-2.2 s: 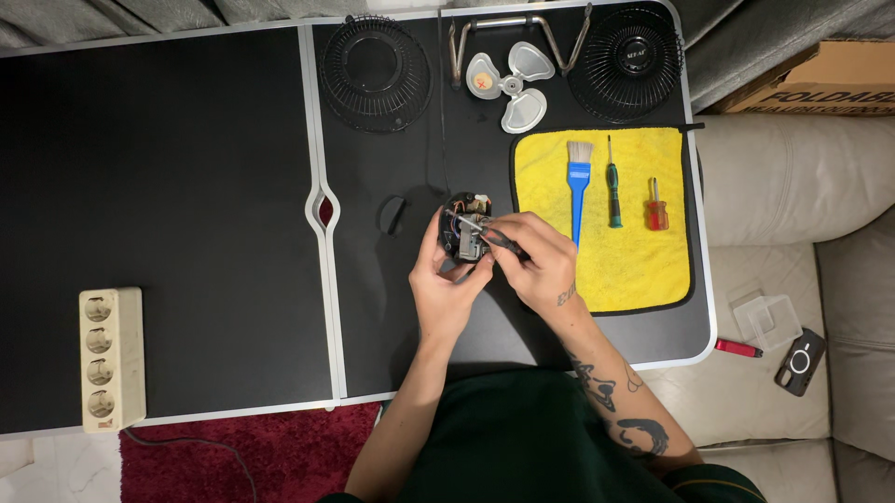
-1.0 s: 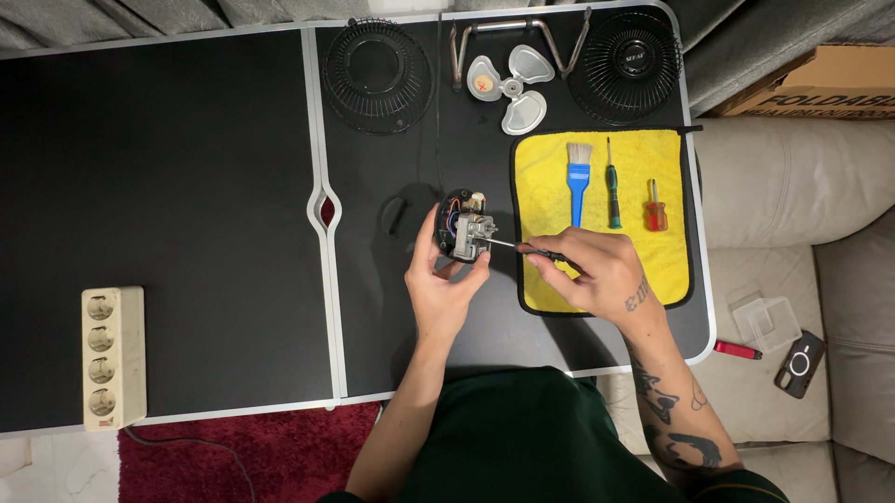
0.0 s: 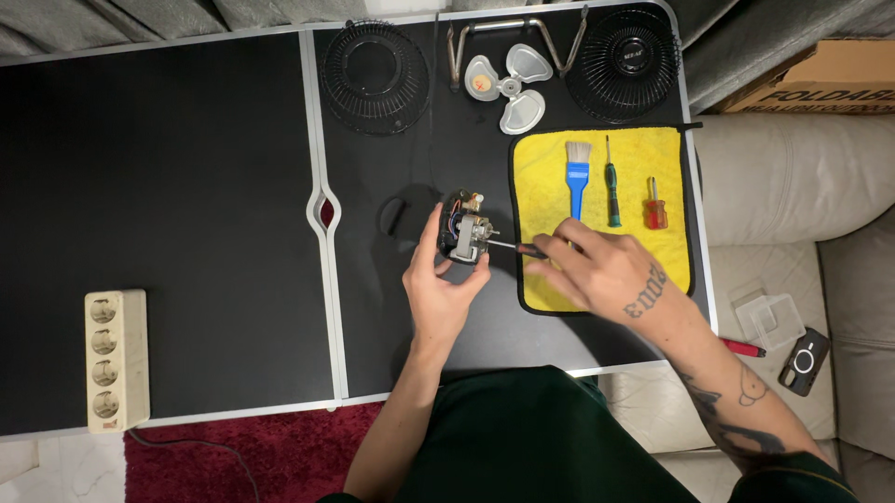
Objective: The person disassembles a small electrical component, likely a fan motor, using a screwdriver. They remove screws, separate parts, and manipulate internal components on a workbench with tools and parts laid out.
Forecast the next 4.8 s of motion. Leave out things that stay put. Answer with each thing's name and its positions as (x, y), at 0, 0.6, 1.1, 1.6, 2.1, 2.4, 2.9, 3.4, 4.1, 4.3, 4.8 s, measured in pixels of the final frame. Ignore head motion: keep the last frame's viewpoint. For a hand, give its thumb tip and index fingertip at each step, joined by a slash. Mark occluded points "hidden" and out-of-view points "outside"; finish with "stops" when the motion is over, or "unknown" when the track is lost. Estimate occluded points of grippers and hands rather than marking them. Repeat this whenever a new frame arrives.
left hand: (485, 258)/(442, 202) (482, 257)/(442, 202) (484, 267)/(445, 210) (491, 265)/(457, 208) (484, 258)/(449, 205) (487, 257)/(455, 203) (488, 258)/(457, 204) (490, 265)/(464, 212) (485, 265)/(460, 212) stops
right hand: (538, 268)/(543, 242) (535, 267)/(545, 251) (540, 271)/(543, 253) (529, 286)/(542, 250) (532, 267)/(544, 247) (533, 258)/(541, 242) (537, 260)/(542, 246) (538, 266)/(541, 251) (527, 263)/(546, 250) (536, 267)/(540, 252) (540, 283)/(540, 255)

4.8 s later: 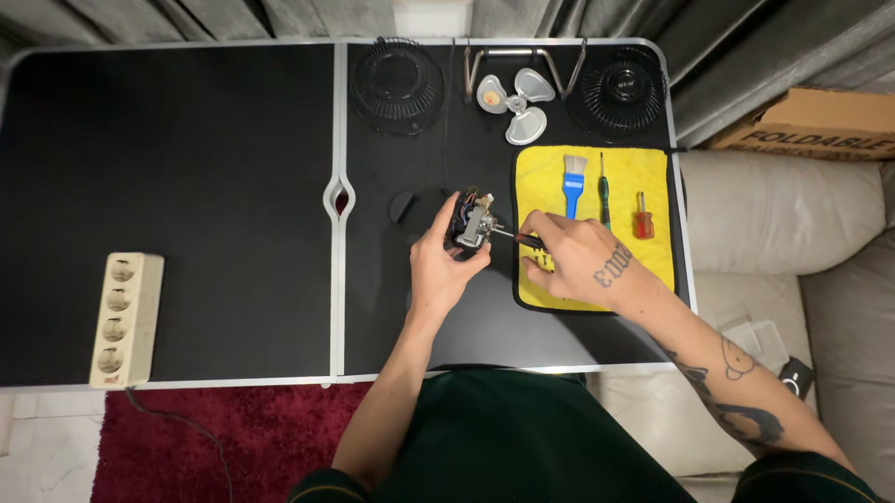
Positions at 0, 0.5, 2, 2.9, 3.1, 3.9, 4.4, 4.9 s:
black precision screwdriver with red cap: (533, 242) (516, 204) (524, 216) (523, 212) (527, 212) (531, 217) (510, 197) (518, 222)
right hand: (530, 261)/(531, 234) (536, 243)/(525, 223) (539, 255)/(537, 258) (533, 254)/(536, 254) (535, 255)/(533, 251) (529, 260)/(531, 249) (550, 259)/(529, 223) (532, 258)/(525, 265)

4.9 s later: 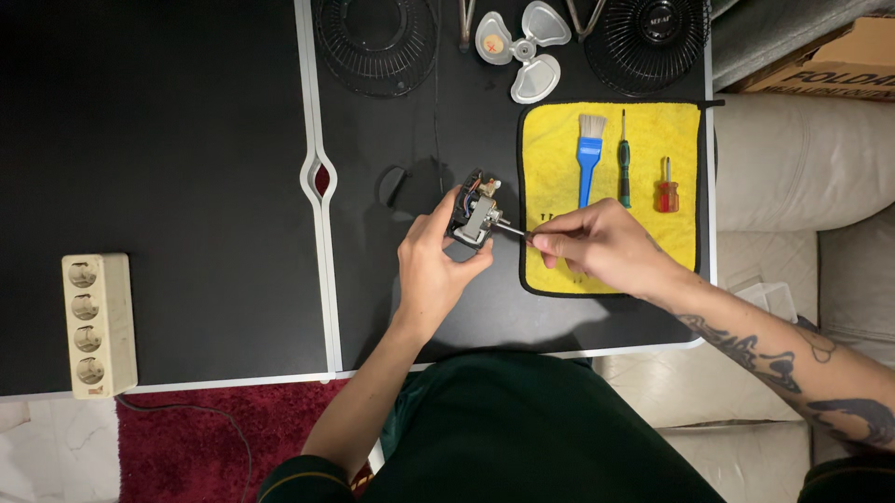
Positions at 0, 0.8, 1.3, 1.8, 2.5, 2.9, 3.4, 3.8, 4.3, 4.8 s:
black precision screwdriver with red cap: (536, 238) (528, 195) (512, 178) (500, 182) (543, 200) (546, 179) stops
curved black plastic cover: (392, 186) (392, 186) (392, 186) (392, 186) (392, 186) (384, 182) (474, 193) stops
left hand: (485, 241)/(461, 184) (474, 230)/(452, 196) (478, 230)/(458, 198) (466, 227)/(451, 194) (390, 197)/(356, 166) (393, 194)/(377, 171) (476, 204)/(473, 171) (476, 207)/(473, 175) (464, 206)/(460, 180) (466, 210)/(459, 185)
right hand: (541, 244)/(532, 248) (481, 253)/(501, 180) (479, 233)/(500, 177) (470, 244)/(495, 182) (517, 227)/(535, 182) (550, 190)/(549, 168) (526, 182)/(517, 168) (491, 196)/(485, 173) (486, 198)/(483, 172) (486, 202)/(481, 179)

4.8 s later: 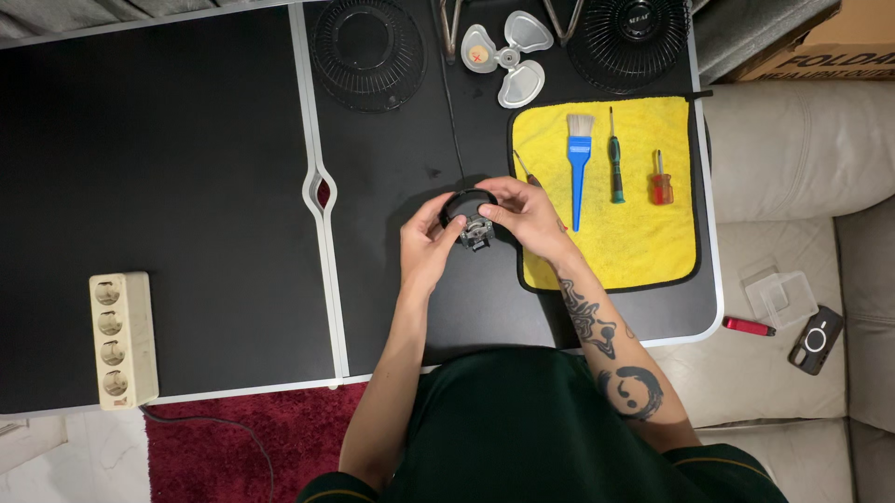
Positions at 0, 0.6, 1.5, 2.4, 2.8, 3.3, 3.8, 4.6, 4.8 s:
curved black plastic cover: (467, 204) (468, 204) (457, 198) (453, 209) stops
left hand: (463, 219)/(456, 194) (472, 216)/(463, 193) (457, 205)/(455, 187) (457, 235)/(460, 182) (451, 237)/(454, 182) stops
right hand: (482, 210)/(477, 188) (486, 212)/(481, 188) (477, 226)/(489, 175) (473, 237)/(470, 185) (472, 238)/(468, 186) (474, 232)/(468, 185) (475, 231)/(466, 184) (467, 234)/(468, 179) (457, 233)/(472, 169)

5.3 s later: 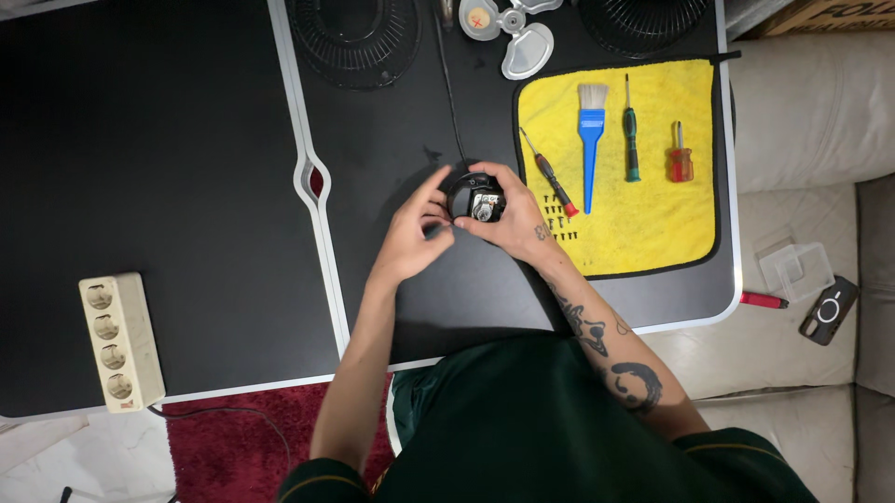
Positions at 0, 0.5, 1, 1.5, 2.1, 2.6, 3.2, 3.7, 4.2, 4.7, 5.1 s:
black precision screwdriver with red cap: (548, 173) (548, 173) (548, 173) (548, 173) (548, 173) (548, 173) (551, 162) (634, 171) (636, 150) (631, 154) (623, 155)
left hand: (450, 233)/(449, 172) (461, 208)/(454, 192) (460, 211)/(453, 188) (462, 211)/(442, 178) (460, 206)/(456, 177) (461, 212)/(456, 182) stops
right hand: (460, 224)/(473, 169) (454, 226)/(469, 170) (462, 232)/(464, 164) (469, 226)/(470, 167) (460, 233)/(473, 181) (528, 190)/(536, 149) (551, 170)/(563, 162) (641, 170)/(627, 153) (618, 162)/(612, 153) (615, 165)/(610, 157) (606, 163)/(602, 160)

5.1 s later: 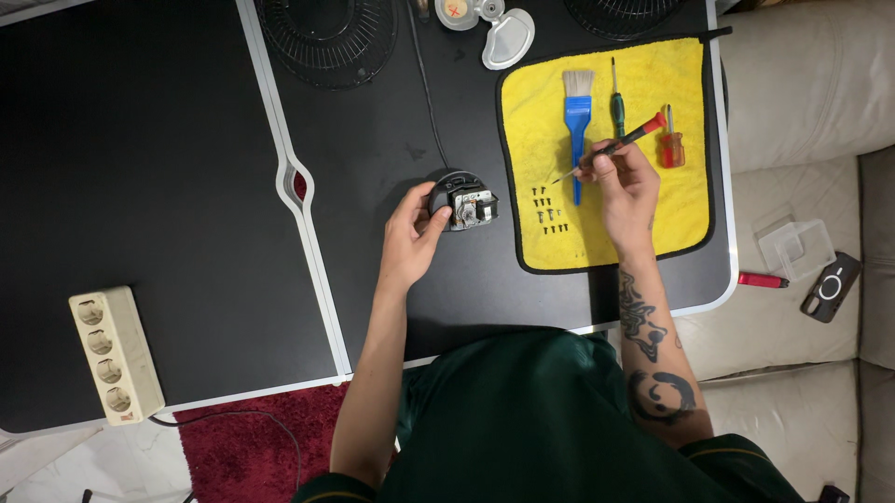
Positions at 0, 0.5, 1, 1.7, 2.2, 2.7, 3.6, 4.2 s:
black precision screwdriver with red cap: (614, 147) (598, 143) (598, 143) (574, 139) (502, 145) (503, 148) (507, 154) (504, 156)
small black screw: (543, 190) (543, 190) (543, 192) (507, 181) (451, 188) stops
right hand: (596, 156)/(593, 152) (585, 150)/(580, 150) (588, 149)/(582, 149) (557, 150)/(554, 143) (487, 160)/(484, 152) (488, 160)/(485, 153) (492, 167)/(488, 156) (490, 170)/(486, 156)

